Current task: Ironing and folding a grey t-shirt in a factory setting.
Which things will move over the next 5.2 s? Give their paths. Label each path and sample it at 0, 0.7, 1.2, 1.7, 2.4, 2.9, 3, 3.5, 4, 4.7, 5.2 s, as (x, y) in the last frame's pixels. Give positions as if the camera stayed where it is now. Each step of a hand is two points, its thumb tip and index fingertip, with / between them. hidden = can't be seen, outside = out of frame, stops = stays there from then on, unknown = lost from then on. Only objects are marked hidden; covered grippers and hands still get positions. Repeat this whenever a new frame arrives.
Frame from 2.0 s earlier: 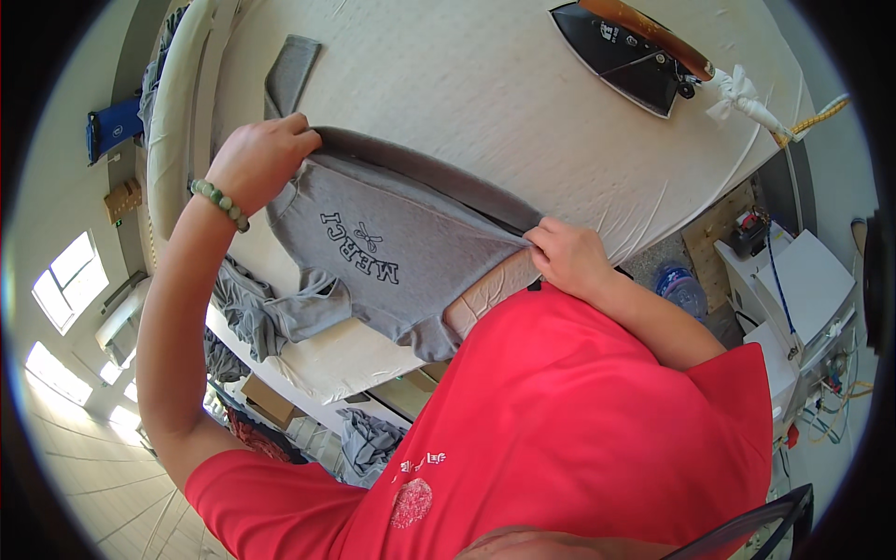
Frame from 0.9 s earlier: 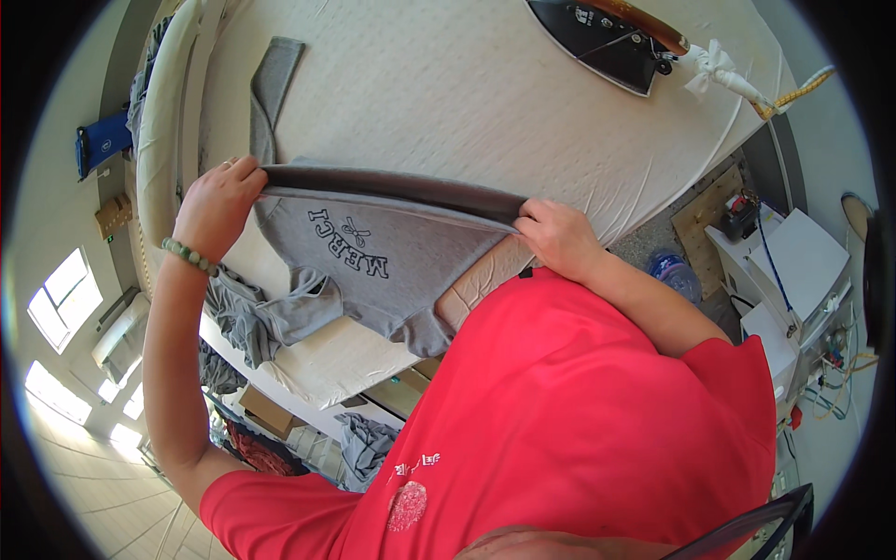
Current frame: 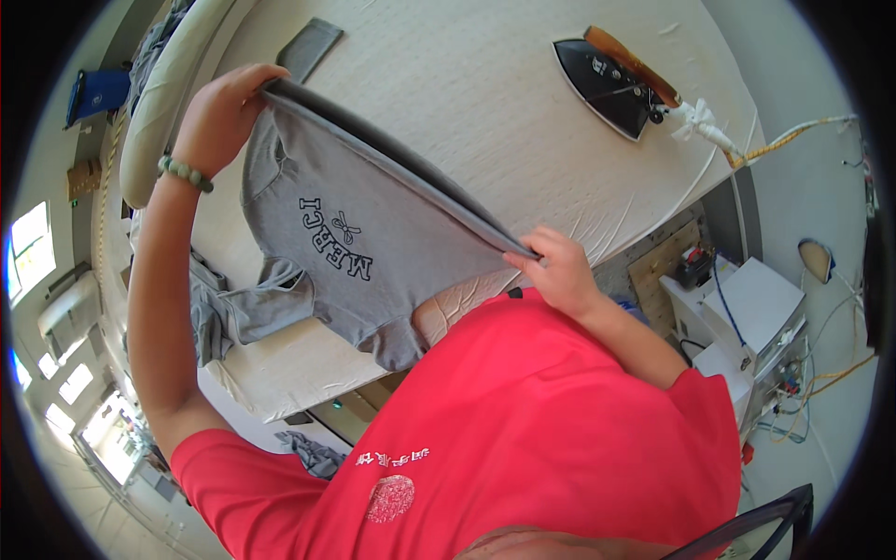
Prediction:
grey MERCI hooded shirt: (361, 224) (381, 214) (380, 204) (370, 207) (371, 201) (377, 204) (378, 205) (371, 213) stops
left hand: (259, 94)/(275, 69) (391, 45)/(395, 38) (394, 55)/(388, 47) (296, 150)/(291, 159) (411, 94)/(393, 66) (424, 91)/(403, 63) (430, 90)/(407, 63) (442, 94)/(409, 67) (462, 134)/(433, 100) (482, 135)/(441, 104) (531, 202)/(507, 162)
right hand: (510, 253)/(523, 243) (526, 237)/(534, 240) (423, 159)/(414, 112) (394, 122)/(397, 68) (414, 61)/(424, 52) (409, 54)/(420, 56) (421, 66)/(429, 69) (513, 214)/(513, 212) (466, 107)/(463, 121) (517, 209)/(519, 203) (422, 155)/(415, 108)

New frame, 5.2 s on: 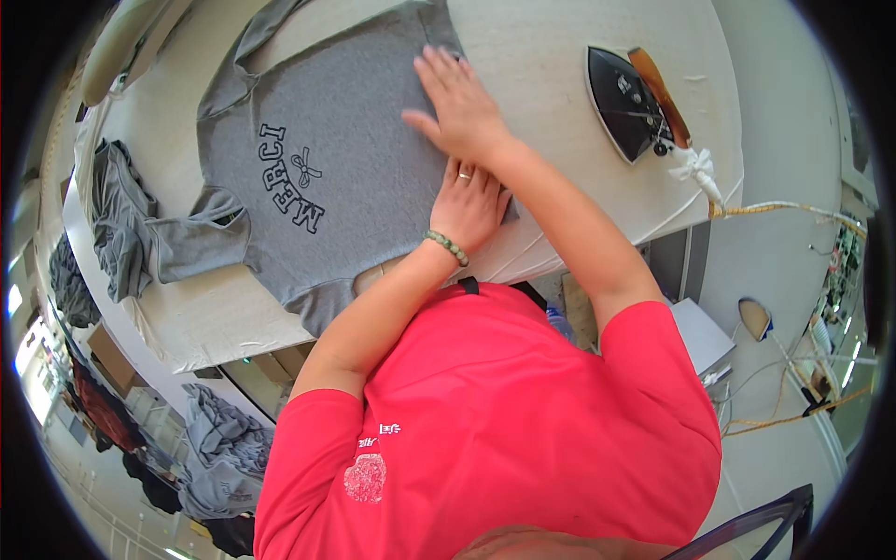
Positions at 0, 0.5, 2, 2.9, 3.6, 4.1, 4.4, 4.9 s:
left hand: (508, 194)/(496, 147) (507, 197)/(497, 148) (511, 214)/(505, 183) (473, 199)/(476, 174) (483, 203)/(480, 172) (500, 227)/(499, 195) (498, 243)/(504, 211) (496, 251)/(505, 218)
right hand: (411, 113)/(423, 62) (404, 40)/outside (438, 161)/(427, 131) (488, 208)/(501, 196) (503, 204)/(499, 181) (428, 130)/(418, 87) (479, 154)/(461, 116) (417, 64)/(421, 14)

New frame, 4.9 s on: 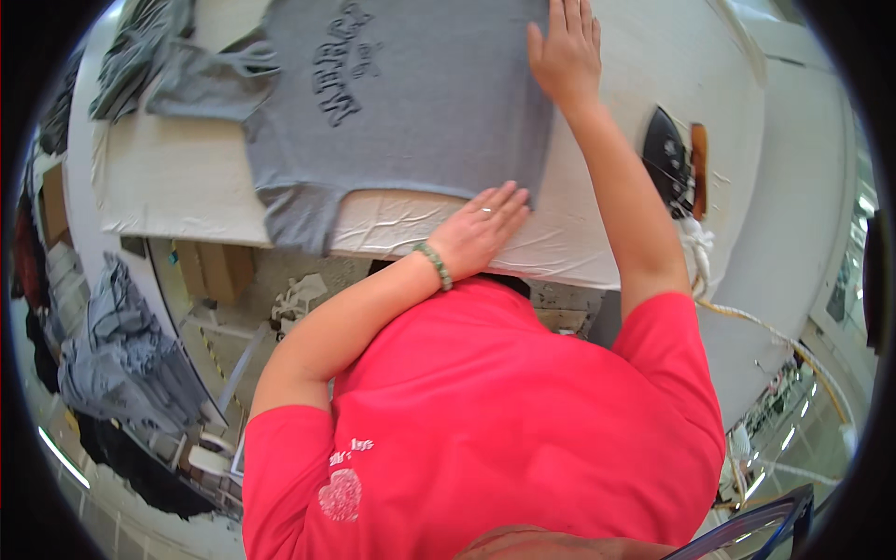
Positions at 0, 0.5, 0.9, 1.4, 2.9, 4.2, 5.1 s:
grey MERCI hooded shirt: (399, 77) (400, 66) (366, 84) (353, 85) (398, 66) (403, 65) (388, 65)
left hand: (498, 235)/(523, 208) (262, 190)/(267, 193) (276, 175)/(283, 183) (277, 187)/(275, 193) (298, 180)/(294, 176) (311, 177)/(302, 176) (275, 179)/(277, 180)
right hand: (521, 39)/(553, 4) (380, 119)/(362, 100) (266, 101)/(266, 101) (254, 116)/(252, 115) (360, 188)/(369, 185) (369, 192)/(372, 187) (325, 186)/(319, 176)

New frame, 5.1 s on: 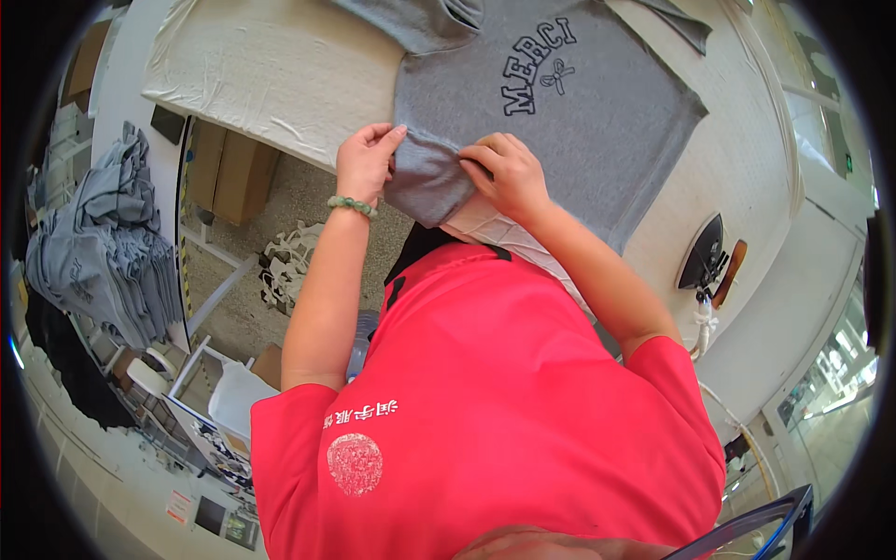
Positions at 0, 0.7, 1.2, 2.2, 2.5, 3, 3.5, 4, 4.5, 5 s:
left hand: (404, 127)/(398, 128) (397, 125)/(386, 122) (419, 219)/(403, 209) (440, 134)/(435, 128) (455, 155)/(453, 150) (447, 148)/(435, 141) (402, 141)/(398, 133) outside outside outside
right hand: (462, 162)/(459, 149) (449, 159)/(453, 150) (419, 130)/(397, 102) (486, 172)/(489, 168) (488, 174)/(492, 174) (485, 174)/(489, 164) (412, 46)/(397, 29) outside outside outside

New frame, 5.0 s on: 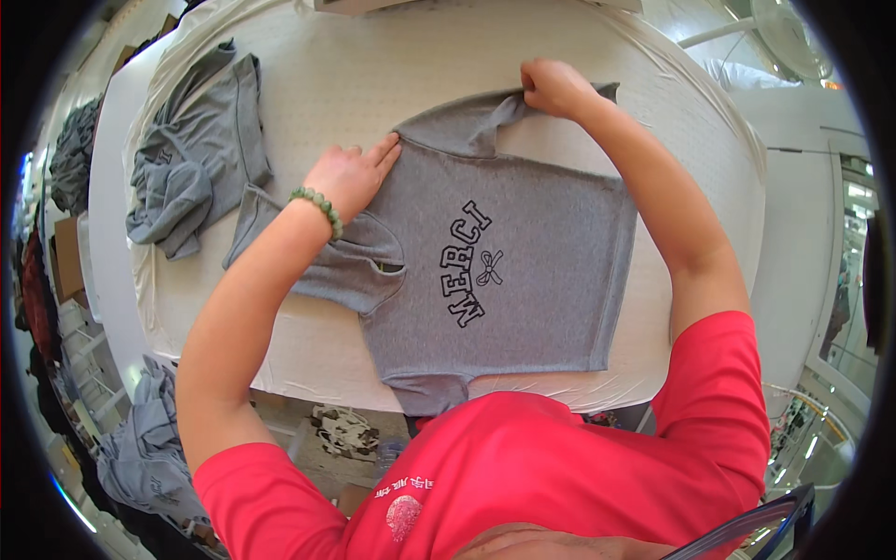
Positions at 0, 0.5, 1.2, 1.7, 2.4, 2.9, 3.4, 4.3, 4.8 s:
left hand: (362, 181)/(396, 144) (380, 168)/(400, 145) (403, 147)/(404, 147) (410, 145)/(410, 145) (409, 138)/(403, 135) (377, 174)/(362, 169) (411, 136)/(400, 133) (392, 127)/(383, 128) (395, 127)/(387, 129)
right hand: (536, 81)/(528, 71) (487, 152)/(485, 147) (482, 156)/(481, 156) (488, 150)/(494, 155) (456, 153)/(464, 151) (398, 184)/(398, 153) (442, 181)/(442, 153) (420, 156)/(422, 136) (443, 154)/(444, 145)

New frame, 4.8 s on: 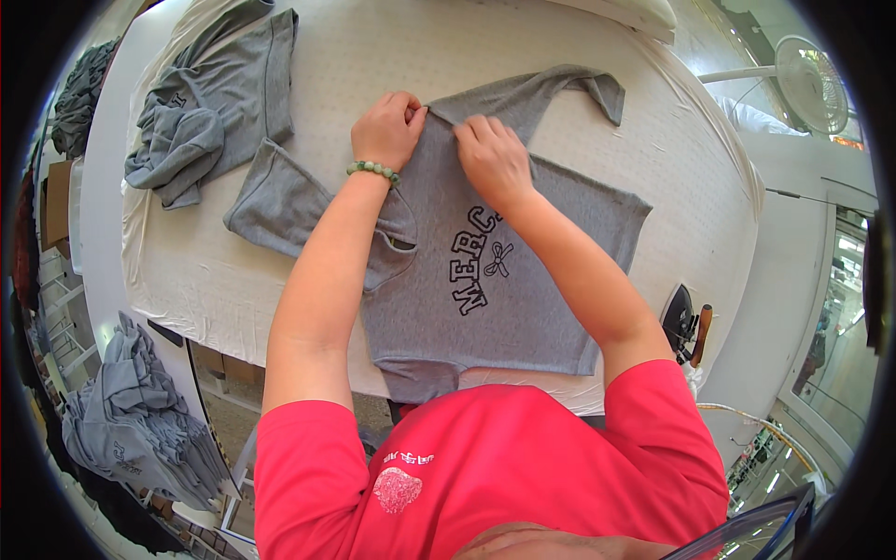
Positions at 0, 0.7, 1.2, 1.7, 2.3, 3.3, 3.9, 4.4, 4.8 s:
grey MERCI hooded shirt: (514, 263) (513, 265) (515, 262) (517, 261) (503, 267) (511, 264) (501, 276) (513, 265) (518, 257)
black steam iron with wooden handle: (685, 325) (685, 325) (683, 324) (663, 284) (436, 162) (466, 310) (396, 323) (399, 354) (536, 369)
left hand: (424, 108)/(416, 108) (400, 145)/(422, 108) (378, 178)/(429, 108) (377, 178)/(427, 111) (375, 211)/(389, 190) (367, 272)/(353, 272) (394, 369)/(387, 366) (394, 393)/(395, 393) (378, 388)/(372, 389)
right hand: (468, 143)/(470, 134) (437, 146)/(447, 97) (683, 308)/(713, 304) (669, 277)/(672, 287) (427, 148)/(466, 148) (468, 313)/(481, 270) (404, 306)/(424, 281) (409, 354)/(407, 331) (551, 371)/(551, 345)

